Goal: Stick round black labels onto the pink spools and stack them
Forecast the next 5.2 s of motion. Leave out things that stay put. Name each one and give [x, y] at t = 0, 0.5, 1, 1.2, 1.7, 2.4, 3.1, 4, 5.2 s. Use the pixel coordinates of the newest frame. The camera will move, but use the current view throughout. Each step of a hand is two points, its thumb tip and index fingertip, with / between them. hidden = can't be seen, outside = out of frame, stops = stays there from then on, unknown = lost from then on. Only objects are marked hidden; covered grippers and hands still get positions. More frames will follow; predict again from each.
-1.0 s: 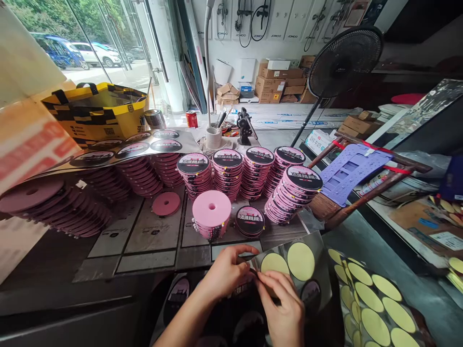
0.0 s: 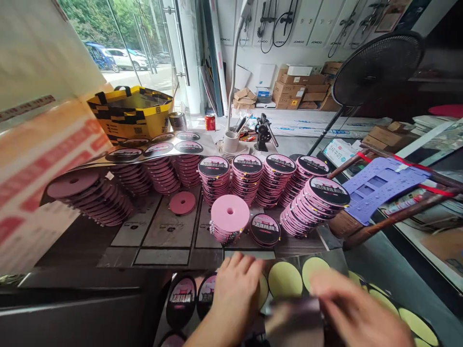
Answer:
glossy label backing sheet: [257, 310] [250, 318] [250, 318] [250, 318] [250, 318] [250, 318] [250, 318] [253, 310] [252, 310]
pink spool: [230, 212] [228, 219] [234, 275] [237, 278] [235, 280] [236, 281] [236, 279] [268, 230] [264, 230]
round black label: [293, 320] [230, 214] [234, 281] [236, 287] [237, 289] [235, 288] [233, 285] [268, 227] [264, 228]
left hand: [257, 278]/[267, 271] [213, 232]/[210, 209] [225, 299]/[220, 246] [226, 319]/[224, 248] [238, 321]/[224, 250] [233, 311]/[222, 249] [230, 311]/[220, 253] [218, 289]/[224, 281] [222, 288]/[229, 272]
right hand: [305, 293]/[303, 295] [247, 212]/[251, 210] [257, 263]/[261, 261] [259, 270]/[263, 268] [258, 272]/[262, 270] [257, 271]/[262, 271] [257, 271]/[262, 272] [277, 220]/[279, 219] [226, 294]/[222, 302]

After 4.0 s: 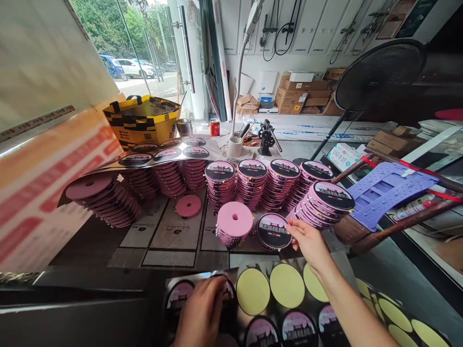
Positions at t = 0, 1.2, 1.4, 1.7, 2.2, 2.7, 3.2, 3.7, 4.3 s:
glossy label backing sheet: [260, 310] [259, 311] [260, 315] [261, 314] [245, 307] stops
pink spool: [235, 218] [235, 218] [235, 218] [235, 218] [235, 218] [231, 249] [239, 273] [237, 276] [239, 278]
round black label: [221, 294] [215, 303] [215, 306] [215, 307] [251, 235] [232, 253] [239, 281] [239, 283] [238, 285]
left hand: [226, 289]/[231, 282] [230, 288]/[236, 273] [228, 288]/[235, 273] [224, 287]/[232, 272] [210, 247]/[211, 230] [223, 257]/[216, 230] [235, 324]/[228, 248] [242, 320]/[225, 251] [236, 306]/[227, 251]
right hand: [283, 223]/[285, 222] [233, 294]/[229, 303] [235, 298]/[228, 303] [237, 298]/[226, 302] [268, 231]/[272, 226] [253, 240]/[256, 236] [257, 261]/[260, 261] [256, 263]/[259, 264] [257, 264]/[260, 265]

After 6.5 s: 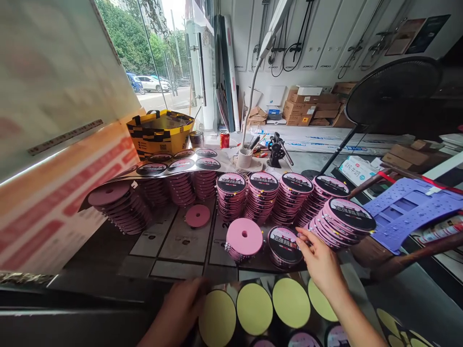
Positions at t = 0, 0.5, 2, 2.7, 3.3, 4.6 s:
glossy label backing sheet: [266, 328] [267, 346] [277, 340] [278, 335] stops
pink spool: [245, 235] [245, 235] [245, 235] [249, 278] [249, 323] [245, 312]
round black label: [178, 326] [178, 326] [238, 303] [235, 272] [227, 327] [238, 320]
left hand: [204, 293]/[215, 286] [180, 330]/[184, 308] [185, 296]/[182, 290] [239, 281]/[233, 252] [240, 312]/[241, 287] outside/[224, 284]
right hand: [296, 237]/[294, 231] [222, 332]/[213, 333] [269, 280]/[267, 287] [258, 259]/[262, 254] [258, 295]/[259, 293] [262, 293]/[265, 292]

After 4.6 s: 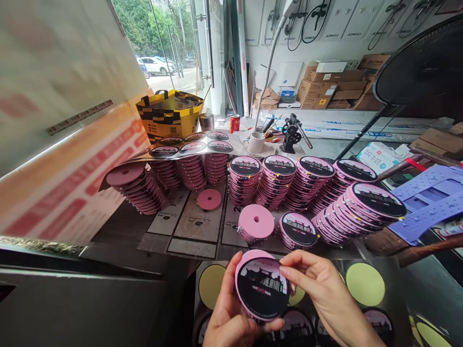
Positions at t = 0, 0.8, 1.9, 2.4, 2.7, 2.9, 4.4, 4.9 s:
glossy label backing sheet: [295, 308] [295, 308] [295, 308] [295, 308] [292, 308] [290, 308] [281, 323] [283, 318]
pink spool: [260, 283] [261, 283] [260, 278] [271, 277] [305, 224] [298, 226] stops
round black label: [263, 288] [263, 288] [261, 281] [272, 279] [305, 221] [298, 223] stops
round black label: [205, 329] [205, 329] [205, 329] [205, 329] [205, 329] [205, 329] [248, 325] [247, 225]
left hand: [258, 327]/[239, 258] [257, 307]/[239, 258] unknown
right hand: [277, 268]/[279, 268] [277, 268]/[279, 268] [272, 262]/[273, 268] [289, 259]/[284, 245] [314, 211]/[312, 207] [311, 218]/[308, 212] [280, 301]/[275, 310] [261, 217]/[266, 215]

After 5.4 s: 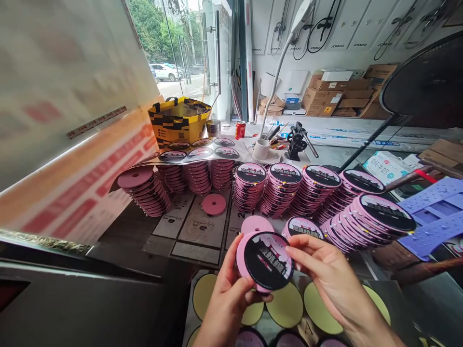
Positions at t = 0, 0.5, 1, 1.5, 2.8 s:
pink spool: [260, 260] [267, 281] [268, 287] stops
round black label: [268, 260] [270, 284] [270, 291] stops
left hand: [257, 274]/[240, 236] [264, 295]/[248, 249] [273, 326]/[254, 255] [269, 321]/[253, 255] [265, 316]/[253, 256]
right hand: [284, 249]/[285, 244] [281, 262]/[283, 260] [279, 267]/[281, 264] stops

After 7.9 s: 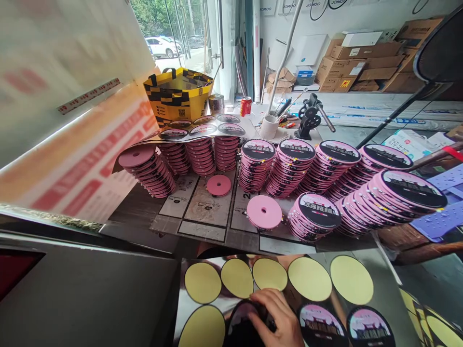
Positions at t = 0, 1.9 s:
glossy label backing sheet: [281, 303] [265, 294]

